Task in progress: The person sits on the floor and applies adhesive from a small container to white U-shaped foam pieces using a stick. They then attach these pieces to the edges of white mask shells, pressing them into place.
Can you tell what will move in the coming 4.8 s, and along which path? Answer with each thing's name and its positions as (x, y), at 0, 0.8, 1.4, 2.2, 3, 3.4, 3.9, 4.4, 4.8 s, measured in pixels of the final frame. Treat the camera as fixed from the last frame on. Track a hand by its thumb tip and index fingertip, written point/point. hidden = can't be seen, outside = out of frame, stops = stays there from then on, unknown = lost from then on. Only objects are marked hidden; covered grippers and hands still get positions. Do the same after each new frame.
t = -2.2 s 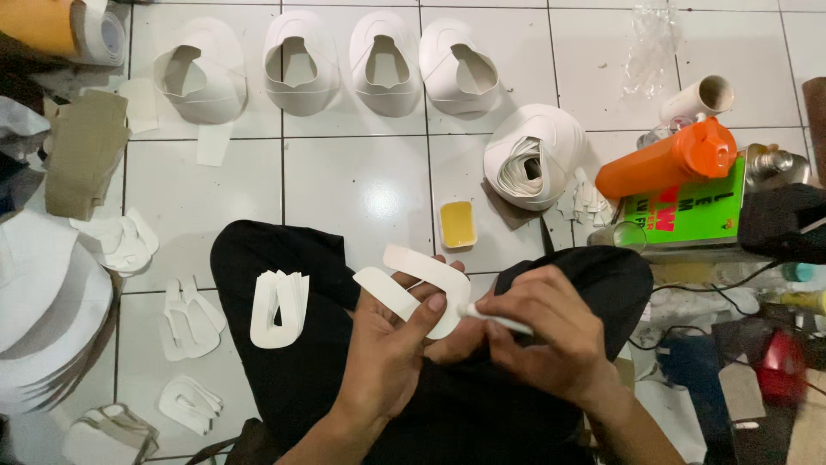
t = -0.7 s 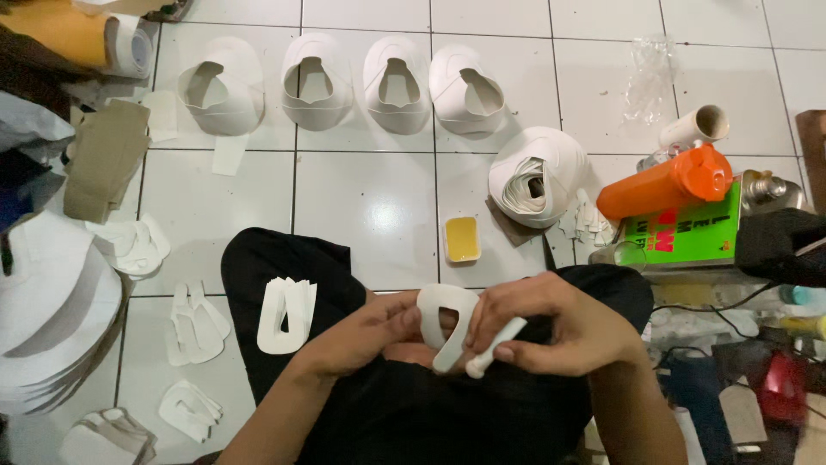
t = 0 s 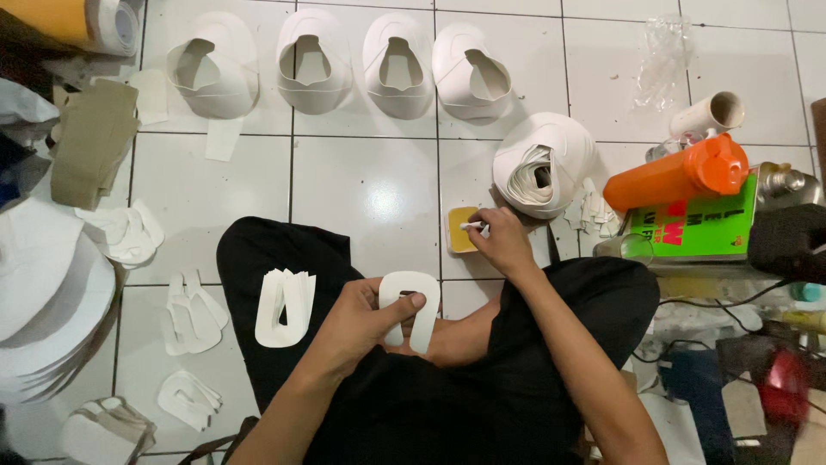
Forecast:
white U-shaped foam piece: (409, 307) (411, 304) (434, 329) (454, 361) (452, 362) (449, 342) (452, 328) (446, 325) (443, 324)
white glue applicator stick: (474, 225) (474, 256) (532, 249) (485, 300) (501, 301) (514, 305) (511, 310) (506, 307) (503, 305)
left hand: (432, 296)/(423, 306) (430, 295)/(423, 299) (450, 321)/(446, 326) (471, 352)/(474, 343) (469, 347)/(466, 342) (460, 323)/(463, 311) (461, 327)/(455, 301) (454, 325)/(451, 298) (453, 327)/(451, 304)
right hand: (467, 229)/(469, 222) (471, 254)/(477, 253) (536, 257)/(531, 239) (483, 308)/(476, 297) (501, 309)/(493, 298) (510, 314)/(504, 301) (502, 320)/(502, 302) (499, 315)/(495, 298) (497, 315)/(494, 300)

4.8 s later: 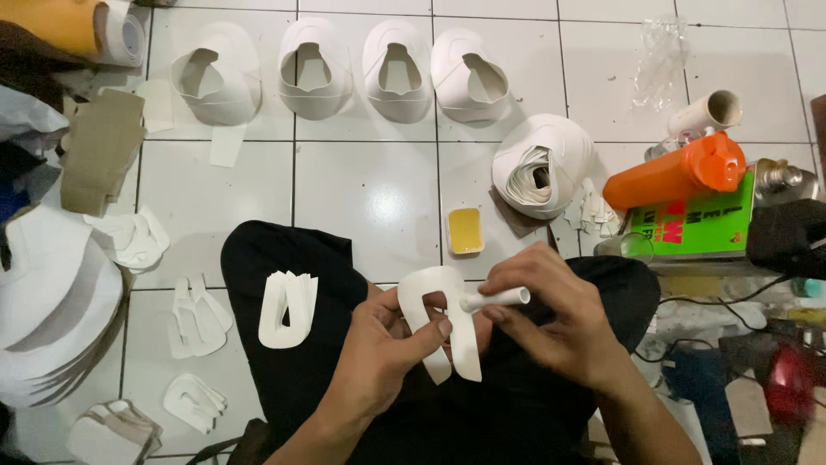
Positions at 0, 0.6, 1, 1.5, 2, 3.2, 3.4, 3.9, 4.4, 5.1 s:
white U-shaped foam piece: (439, 320) (438, 314) (439, 318) (433, 305) (429, 301) (427, 291) (416, 288) (242, 159) (262, 160) (267, 158)
white glue applicator stick: (494, 300) (493, 312) (495, 305) (492, 321) (514, 321) (489, 303) (474, 342) (520, 292) (518, 271) (471, 225)
left hand: (448, 324)/(446, 301) (451, 327)/(452, 297) (455, 327)/(445, 316) (447, 313)/(443, 296) (443, 310)/(436, 292) (444, 305)/(439, 291) (434, 298)/(429, 287) (255, 164)/(249, 155) (258, 152)/(232, 156) (274, 317)/(250, 309)
right hand: (488, 310)/(485, 295) (486, 321)/(483, 304) (488, 314)/(483, 297) (484, 335)/(481, 318) (502, 330)/(502, 312) (481, 312)/(481, 297) (464, 353)/(463, 341) (515, 297)/(514, 285) (516, 276)/(516, 266) (465, 229)/(469, 225)

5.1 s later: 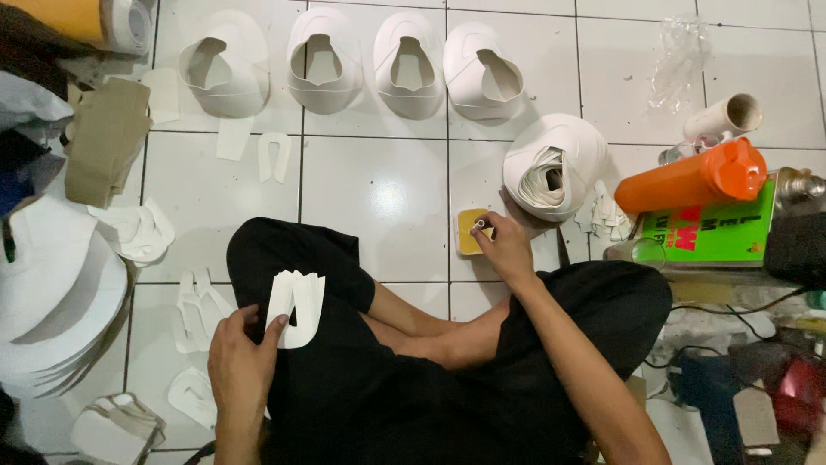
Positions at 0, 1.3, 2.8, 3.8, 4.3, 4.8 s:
white U-shaped foam piece: (294, 311) (367, 282) (474, 346) (475, 347) (467, 345) (460, 339)
white glue applicator stick: (479, 226) (486, 248) (535, 299) (542, 311) (525, 337) (582, 311)
left hand: (280, 318)/(255, 309) (357, 301)/(367, 268) (482, 322)/(492, 315) (480, 319)/(488, 312) (470, 312)/(476, 308) (459, 296)/(463, 305)
right hand: (473, 231)/(478, 226) (483, 250)/(488, 240) (530, 303)/(532, 287) (536, 315)/(536, 296) (515, 347)/(516, 327) (591, 320)/(574, 297)

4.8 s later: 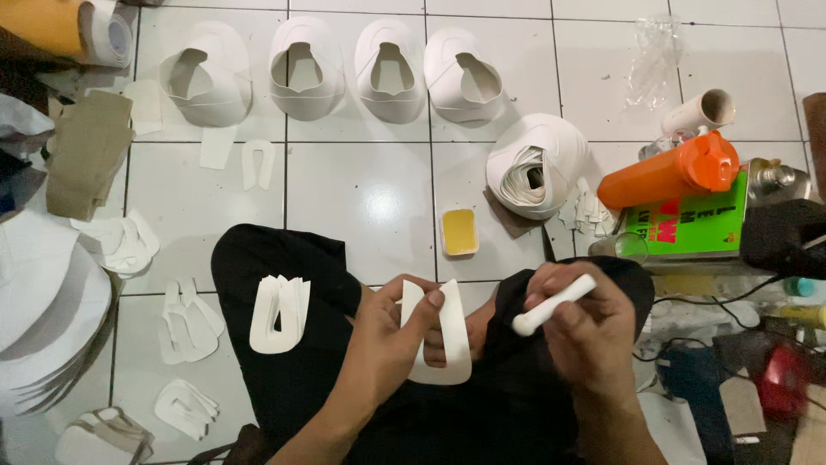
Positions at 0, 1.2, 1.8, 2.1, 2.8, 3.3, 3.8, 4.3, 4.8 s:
white U-shaped foam piece: (436, 335) (443, 337) (445, 337) (438, 333) (438, 323) (435, 318) (431, 315) (435, 317) (440, 319)
white glue applicator stick: (554, 304) (499, 314) (501, 329) (502, 344) (506, 329) (509, 340) (508, 333) (511, 324) (510, 319)
left hand: (437, 293)/(442, 303) (452, 316)/(457, 336) (456, 316)/(447, 346) (446, 310)/(453, 324) (456, 325)/(463, 317) (448, 315)/(443, 313) (459, 324)/(449, 287) (461, 326)/(463, 310) (463, 333)/(466, 312)
right hand: (561, 311)/(547, 290) (491, 322)/(489, 308) (491, 338)/(490, 319) (491, 358)/(488, 339) (494, 339)/(495, 322) (497, 350)/(500, 334) (495, 336)/(500, 325) (499, 327)/(502, 316) (499, 323)/(503, 308)

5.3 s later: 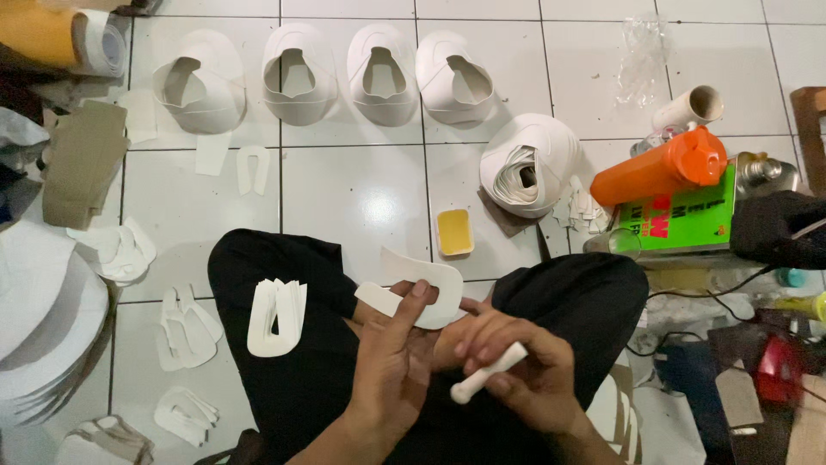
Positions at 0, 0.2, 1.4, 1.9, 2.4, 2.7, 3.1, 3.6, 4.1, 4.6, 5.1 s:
white U-shaped foam piece: (414, 289) (425, 291) (392, 307) (395, 317) (399, 322) (408, 323) (412, 326) (420, 340) (440, 369) (447, 374) (442, 363)
white glue applicator stick: (489, 372) (465, 359) (463, 220) (456, 225) (465, 242) (472, 246) (477, 246) (500, 237) (475, 303) (473, 305) (498, 322)
left hand: (424, 285)/(414, 279) (424, 286)/(443, 270) (398, 308)/(406, 300) (403, 303)/(391, 326) (406, 309)/(400, 330) (418, 311)/(419, 323) (421, 310)/(418, 328) (430, 327)/(433, 338) (452, 357)/(449, 367) (459, 363)/(453, 376) (451, 350)/(458, 359)
right hand: (492, 379)/(484, 362) (467, 370)/(461, 352) (459, 225)/(465, 219) (451, 229)/(453, 221) (460, 246)/(465, 239) (465, 249)/(473, 246) (474, 250)/(482, 250) (502, 236)/(496, 224) (480, 307)/(472, 283) (476, 309)/(467, 286) (506, 328)/(496, 302)

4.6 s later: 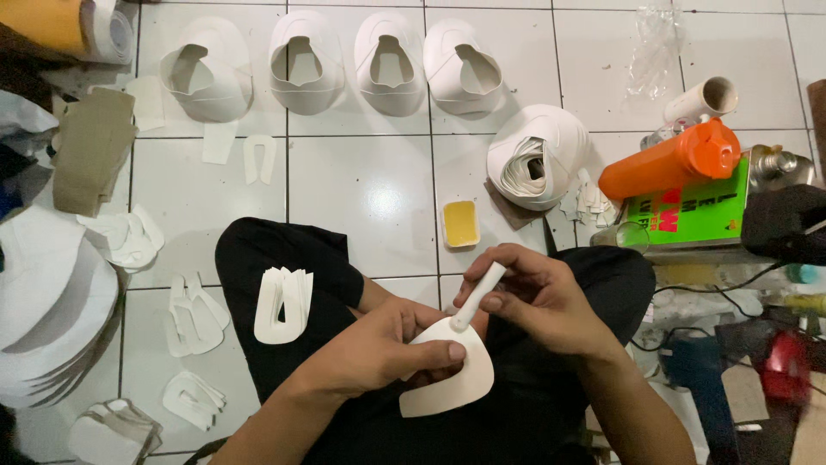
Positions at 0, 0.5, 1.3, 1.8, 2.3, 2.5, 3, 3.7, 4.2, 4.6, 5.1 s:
white U-shaped foam piece: (452, 364) (447, 353) (445, 347) (441, 342) (432, 322) (429, 309) (430, 325) (425, 316) (427, 318) (423, 314) (419, 309)
white glue applicator stick: (479, 296) (504, 313) (512, 313) (511, 314) (513, 329) (501, 372) (503, 329) (488, 309) (496, 326) (488, 326) (486, 318)
left hand: (464, 353)/(458, 366) (457, 340)/(463, 349) (458, 337)/(452, 335) (453, 321)/(456, 304) (436, 297)/(427, 283) (430, 283)/(426, 278) (447, 329)/(450, 306) (439, 315)/(438, 295) (448, 332)/(447, 308) (444, 329)/(446, 303) (439, 317)/(436, 286)
right hand: (483, 299)/(473, 277) (512, 319)/(503, 293) (521, 319)/(513, 297) (511, 323)/(511, 300) (509, 341)/(512, 313) (507, 378)/(498, 349) (507, 335)/(500, 308) (487, 318)/(487, 296) (491, 332)/(494, 310) (482, 339)/(481, 315) (480, 328)/(483, 310)

